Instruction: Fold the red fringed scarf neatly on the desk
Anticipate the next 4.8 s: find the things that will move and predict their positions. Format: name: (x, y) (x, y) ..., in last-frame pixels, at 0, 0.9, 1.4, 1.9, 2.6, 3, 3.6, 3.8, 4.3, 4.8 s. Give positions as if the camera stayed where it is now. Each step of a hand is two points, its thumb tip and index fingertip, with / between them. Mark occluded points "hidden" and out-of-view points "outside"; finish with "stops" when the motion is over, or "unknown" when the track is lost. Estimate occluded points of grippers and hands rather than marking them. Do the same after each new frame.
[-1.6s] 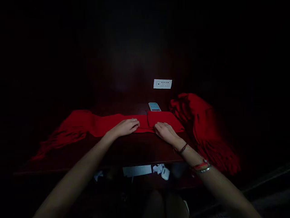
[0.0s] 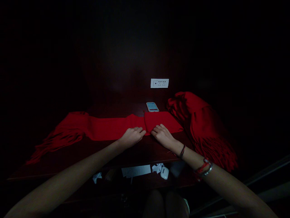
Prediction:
left hand: (141, 135)/(143, 134) (143, 135)/(143, 135) (141, 134)/(143, 134) (142, 135)/(141, 135) (143, 134)/(143, 135) (130, 121)/(130, 115) (132, 139)/(135, 133) (127, 137)/(134, 136) (126, 134)/(132, 131) (129, 135)/(131, 138)
right hand: (154, 134)/(152, 134) (153, 134)/(150, 133) (151, 135)/(147, 134) (151, 132)/(150, 132) (157, 136)/(156, 136) (159, 137)/(158, 137) (157, 137)/(157, 137) (148, 139)/(147, 138) (142, 134)/(140, 133) (141, 135)/(142, 137)

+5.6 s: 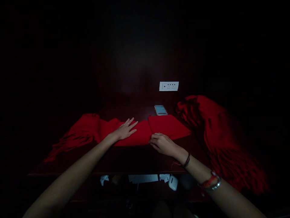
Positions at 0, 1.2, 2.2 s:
left hand: (136, 131)/(136, 122) (134, 138)/(137, 128) unknown
right hand: (152, 144)/(150, 145) (152, 135)/(152, 125) (162, 138)/(155, 132)

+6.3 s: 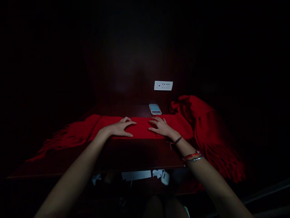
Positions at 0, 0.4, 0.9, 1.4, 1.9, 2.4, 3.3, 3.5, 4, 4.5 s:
red fringed scarf: (128, 128) (130, 122) (130, 122) (131, 123) (129, 122) (129, 122) (128, 121) (128, 121) (129, 124) (127, 124)
left hand: (130, 133)/(134, 123) (126, 123)/(134, 118) (126, 120)/(131, 121) (124, 125)/(132, 119) (117, 125)/(125, 124) (123, 128)/(124, 128) (122, 124)/(126, 123) (122, 124)/(124, 124) (115, 125)/(118, 123) (115, 121)/(118, 123)
right hand: (150, 130)/(149, 123) (151, 128)/(146, 122) (151, 127)/(147, 122) (153, 126)/(151, 126) (150, 132)/(150, 134) (155, 125)/(154, 126) (154, 127)/(151, 122) (155, 124)/(153, 122) (155, 124)/(154, 126) (154, 125)/(152, 126)

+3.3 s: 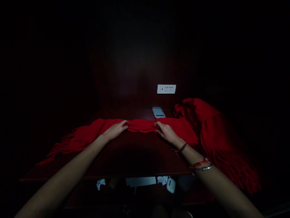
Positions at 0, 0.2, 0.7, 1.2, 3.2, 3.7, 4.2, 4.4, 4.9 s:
left hand: (126, 129)/(129, 127) (126, 129)/(128, 128) (119, 129)/(122, 127) (119, 126)/(121, 127) (145, 133)/(145, 127) (142, 135)/(144, 132) (140, 133)/(141, 131) (139, 133)/(140, 131) (135, 132)/(138, 130)

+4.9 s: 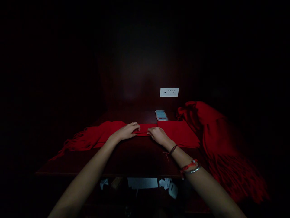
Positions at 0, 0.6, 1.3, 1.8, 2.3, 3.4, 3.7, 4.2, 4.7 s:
red fringed scarf: (133, 130) (130, 131) (127, 132) (125, 126) (127, 130) (130, 134) (131, 133) (132, 137) (132, 137)
left hand: (137, 133)/(140, 132) (111, 132)/(116, 126) (114, 135)/(118, 131) (85, 108)/(88, 104) (108, 129)/(110, 117) (121, 141)/(123, 137) (124, 135)/(125, 135) (118, 148)/(118, 149) (143, 138)/(143, 132)
right hand: (147, 133)/(148, 135) (150, 131)/(150, 131) (132, 133)/(131, 131) (139, 124)/(138, 127) (139, 128)/(138, 125) (148, 138)/(144, 135) (150, 133)/(148, 133) (153, 143)/(151, 144) (156, 145)/(152, 147)

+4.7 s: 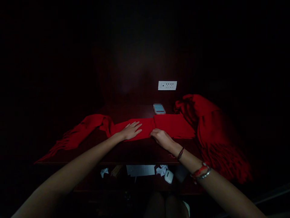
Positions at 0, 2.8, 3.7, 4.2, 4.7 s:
red fringed scarf: (130, 129) (131, 127) (131, 120) stops
left hand: (141, 130)/(141, 125) (135, 117)/(135, 117) (134, 129)/(142, 126) (136, 125)/(138, 124) (140, 129)/(141, 124)
right hand: (154, 136)/(150, 138) (173, 122)/(174, 114) (158, 118)/(157, 118) (152, 138)/(148, 125) (155, 124)/(153, 118)

